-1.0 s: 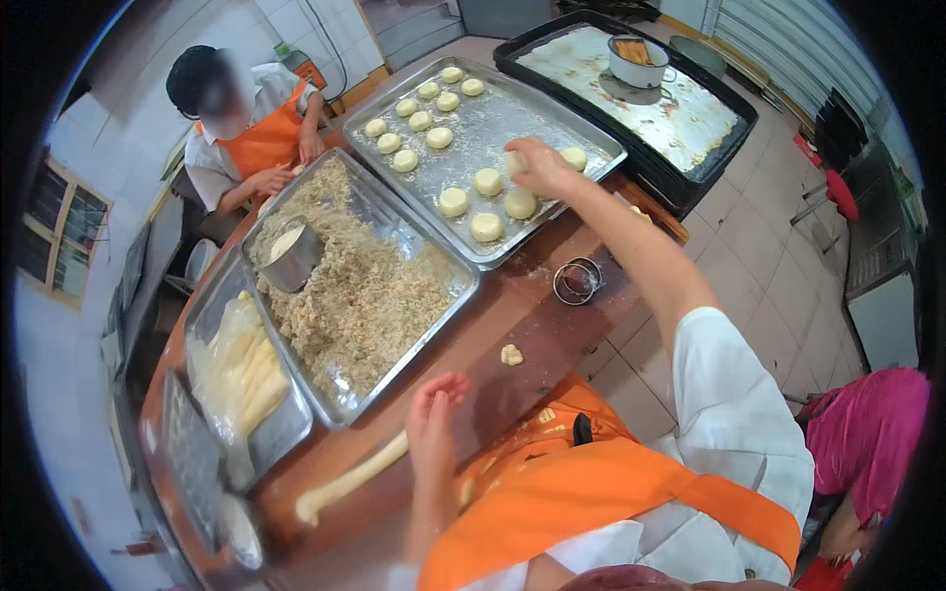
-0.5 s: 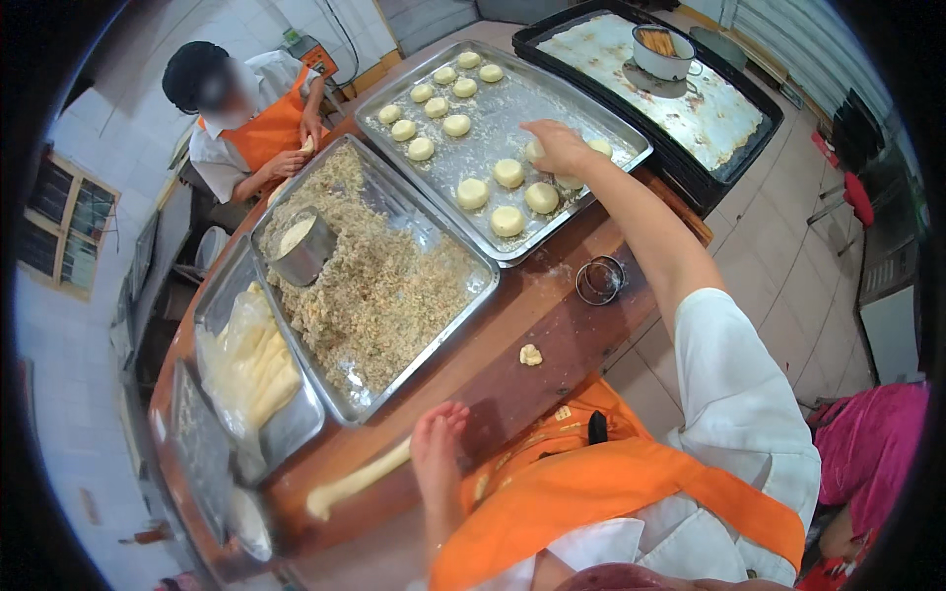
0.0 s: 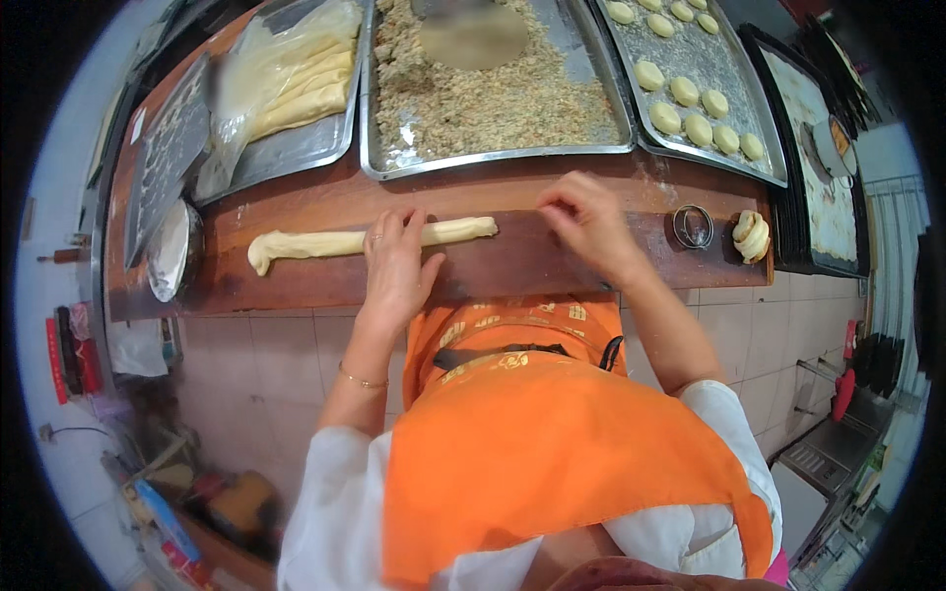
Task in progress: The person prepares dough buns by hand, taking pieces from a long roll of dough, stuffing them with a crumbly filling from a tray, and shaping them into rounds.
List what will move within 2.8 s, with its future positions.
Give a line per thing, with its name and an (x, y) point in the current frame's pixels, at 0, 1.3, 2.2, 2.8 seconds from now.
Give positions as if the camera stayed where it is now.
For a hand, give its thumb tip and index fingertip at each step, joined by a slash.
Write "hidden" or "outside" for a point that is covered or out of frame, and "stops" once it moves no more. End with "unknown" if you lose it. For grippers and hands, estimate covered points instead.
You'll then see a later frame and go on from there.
long roll of dough: (362, 242) (342, 244) (341, 253) (363, 251)
left hand: (433, 251)/(427, 215) (430, 229)/(433, 222) (458, 236)/(454, 193) (479, 225)/(481, 214)
right hand: (547, 208)/(549, 200) (436, 229)/(437, 219) (458, 235)/(449, 222) (488, 221)/(481, 222)

